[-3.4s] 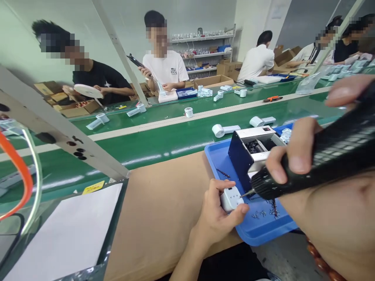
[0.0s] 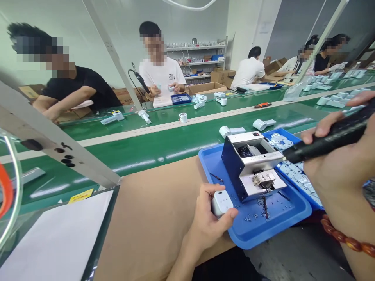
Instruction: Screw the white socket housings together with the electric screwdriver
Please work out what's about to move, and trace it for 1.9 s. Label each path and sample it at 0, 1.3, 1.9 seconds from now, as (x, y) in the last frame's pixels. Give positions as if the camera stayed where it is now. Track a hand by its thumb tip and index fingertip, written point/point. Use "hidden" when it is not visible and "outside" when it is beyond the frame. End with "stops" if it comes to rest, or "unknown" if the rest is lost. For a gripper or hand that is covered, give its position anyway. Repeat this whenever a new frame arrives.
black electric screwdriver: hidden (310, 166) (269, 159)
left hand: (234, 210)/(221, 192) (237, 210)/(223, 191) (244, 216)/(227, 192)

